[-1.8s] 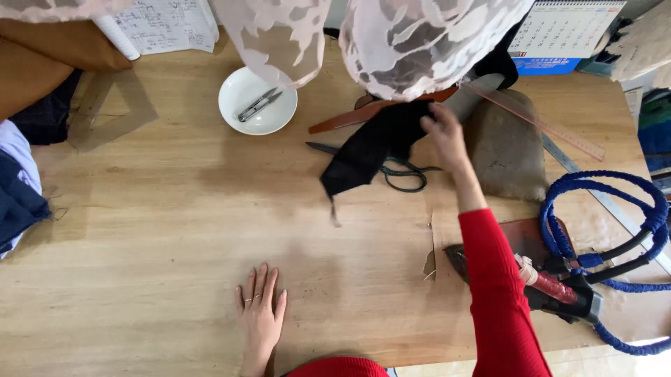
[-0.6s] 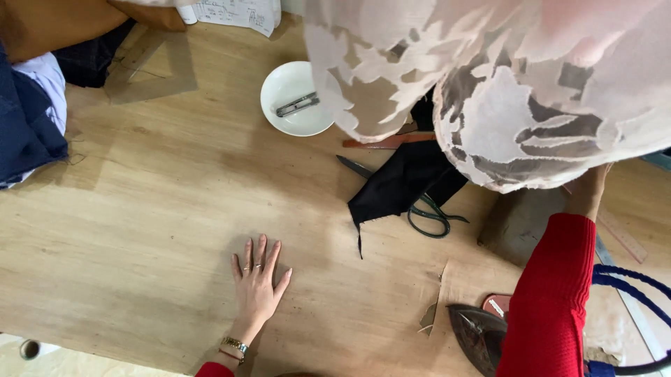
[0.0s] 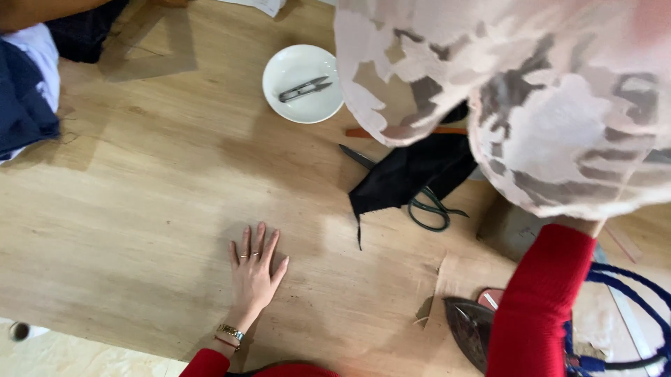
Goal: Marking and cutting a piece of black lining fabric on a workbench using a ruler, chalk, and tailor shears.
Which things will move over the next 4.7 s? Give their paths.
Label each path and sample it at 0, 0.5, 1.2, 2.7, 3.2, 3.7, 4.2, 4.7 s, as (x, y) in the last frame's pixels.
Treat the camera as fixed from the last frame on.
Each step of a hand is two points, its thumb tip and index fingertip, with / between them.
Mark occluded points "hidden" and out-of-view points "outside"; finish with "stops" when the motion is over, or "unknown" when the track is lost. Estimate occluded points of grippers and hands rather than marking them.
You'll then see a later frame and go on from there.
large black lining fabric: hidden (385, 278) (281, 277) (52, 221) (79, 218) (36, 213) outside (76, 224)
left hand: (287, 260)/(277, 231) (266, 265)/(260, 248) (119, 300)/(124, 286) outside (189, 313)/(178, 288) (50, 261)/(56, 259) outside (153, 344)/(160, 337)

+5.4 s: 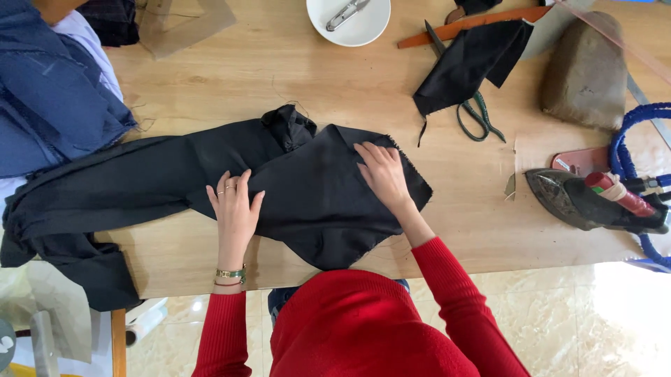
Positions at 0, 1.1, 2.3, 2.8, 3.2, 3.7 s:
large black lining fabric: (210, 183) (177, 133) (246, 202) stops
green-handled tailor shears: (471, 106) (471, 106) (471, 106) (471, 106) (471, 102) (480, 137)
left hand: (261, 192)/(249, 173) (147, 184)/(148, 171) (382, 195)/(374, 190) (396, 218)/(391, 214) (402, 225)/(400, 207) (410, 227)/(412, 214)
right hand: (361, 163)/(358, 145) (375, 59)/(364, 56) (461, 199)/(460, 188) (480, 151)/(486, 138) (490, 129)/(497, 105) (500, 175)/(512, 152)

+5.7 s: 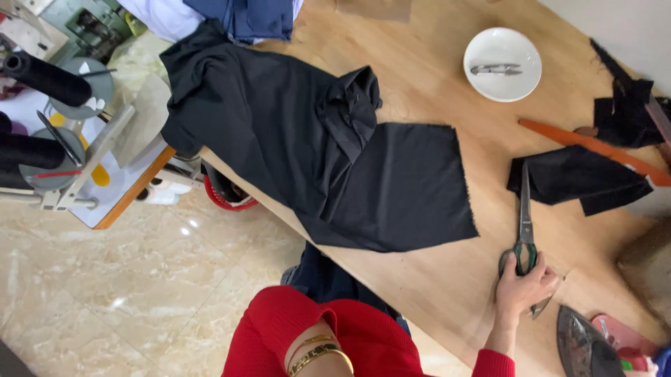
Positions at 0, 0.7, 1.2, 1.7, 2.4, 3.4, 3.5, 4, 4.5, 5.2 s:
green-handled tailor shears: (525, 228) (533, 233) (533, 233) (533, 233) (533, 233) (533, 233) (533, 233) (544, 241) (549, 237) (549, 237)
clear ruler with red markings: (658, 120) (658, 120) (658, 120) (658, 120) (658, 120) (658, 120) (658, 120) (658, 120) (658, 120) outside
small white tailor's chalk: hidden hidden hidden hidden hidden hidden (269, 110) (437, 281) (481, 292) (482, 299)
left hand: outside/(425, 7) (325, 181)/(356, 161) unknown
right hand: (512, 255)/(544, 254) (493, 279)/(519, 283) (495, 280)/(518, 284) (495, 277)/(514, 281) (491, 273)/(513, 275) (523, 285)/(549, 290) (528, 288)/(550, 292) (582, 292)/(608, 291) outside outside

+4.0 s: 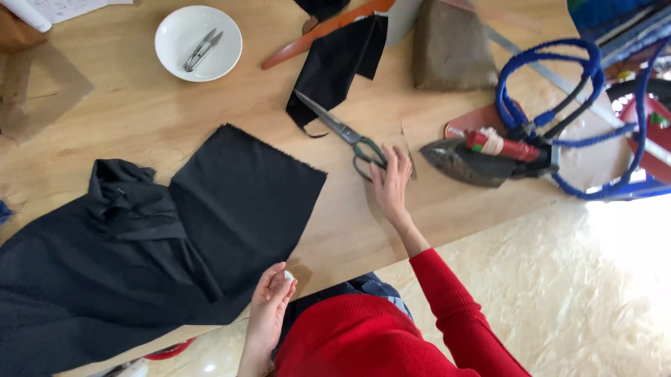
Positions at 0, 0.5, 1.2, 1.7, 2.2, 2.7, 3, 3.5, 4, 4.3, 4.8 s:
clear ruler with red markings: (482, 10) (482, 10) outside (491, 125) (327, 197) (326, 198) (326, 198) (328, 200) (325, 199) (329, 193) (330, 200)
small white tailor's chalk: (288, 275) (322, 244) (319, 255) (270, 267) (242, 275) (292, 225) (332, 197) (353, 200) (305, 179) (314, 172) (326, 183)
left hand: (286, 281)/(282, 266) (324, 244)/(325, 241) (315, 252)/(318, 252) (267, 265)/(269, 265) (239, 272)/(241, 271) (289, 225)/(290, 228) (273, 209)/(261, 191) (279, 204)/(260, 180) stops
right hand: (375, 162)/(384, 144) (487, 3)/(482, 3) outside outside (273, 198)/(274, 190) (293, 230)/(291, 225) (332, 199)/(335, 197) (353, 203)/(356, 203) (305, 181)/(309, 177) (314, 172)/(316, 166) (329, 183)/(328, 179)

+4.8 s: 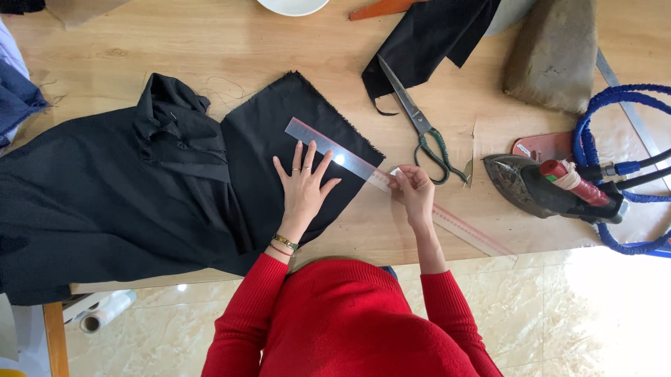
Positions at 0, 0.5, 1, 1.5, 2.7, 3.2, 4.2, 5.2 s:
clear ruler with red markings: (399, 193) (400, 194) (400, 193) (400, 193) (371, 180) (376, 181) (379, 221) (378, 213)
small white tailor's chalk: (395, 172) (395, 168) (389, 164) (384, 165) (315, 123) (343, 163) (395, 240) (399, 216)
left hand: (339, 178)/(332, 152) (338, 177)/(333, 153) (337, 173)/(332, 149) (335, 174)/(331, 151) (343, 176)/(333, 150) (342, 175)/(334, 151) (324, 175)/(321, 150) (326, 172)/(324, 145)
right hand: (399, 173)/(398, 168) (397, 170)/(395, 161) (394, 166)/(391, 156) (389, 165)/(384, 157) (316, 124)/(313, 115) (346, 148)/(345, 145) (396, 244)/(398, 245) (400, 219)/(404, 220)

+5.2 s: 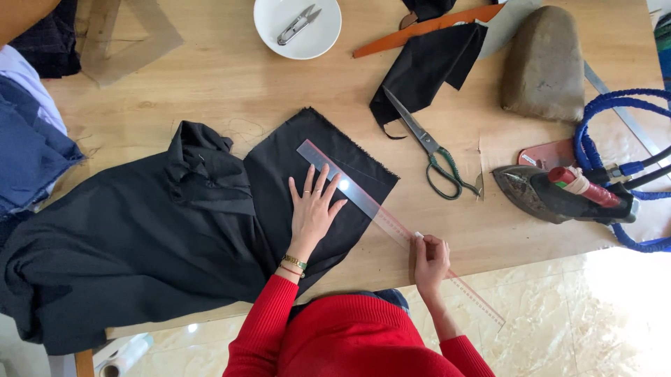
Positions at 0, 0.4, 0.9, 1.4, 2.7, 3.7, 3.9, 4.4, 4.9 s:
clear ruler with red markings: (399, 235) (398, 235) (394, 238) (392, 238) (387, 236) (394, 237) (394, 238) (439, 239) (443, 232)
small white tailor's chalk: (418, 236) (418, 235) (410, 241) (411, 240) (338, 158) hidden hidden (498, 278) (500, 268)
left hand: (346, 199)/(341, 175) (345, 200)/(342, 174) (344, 198)/(339, 174) (343, 199)/(339, 175) (349, 193)/(337, 175) (356, 192)/(338, 177) (356, 192)/(339, 177) (379, 217)/(368, 193) (376, 205)/(363, 184)
right hand: (420, 239)/(424, 239) (419, 238)/(423, 240) (410, 244)/(415, 245) (411, 243)/(415, 243) (338, 160)/(338, 152) (451, 268)/(446, 266) (451, 303)/(451, 303) (502, 279)/(503, 285) (504, 268)/(501, 271)

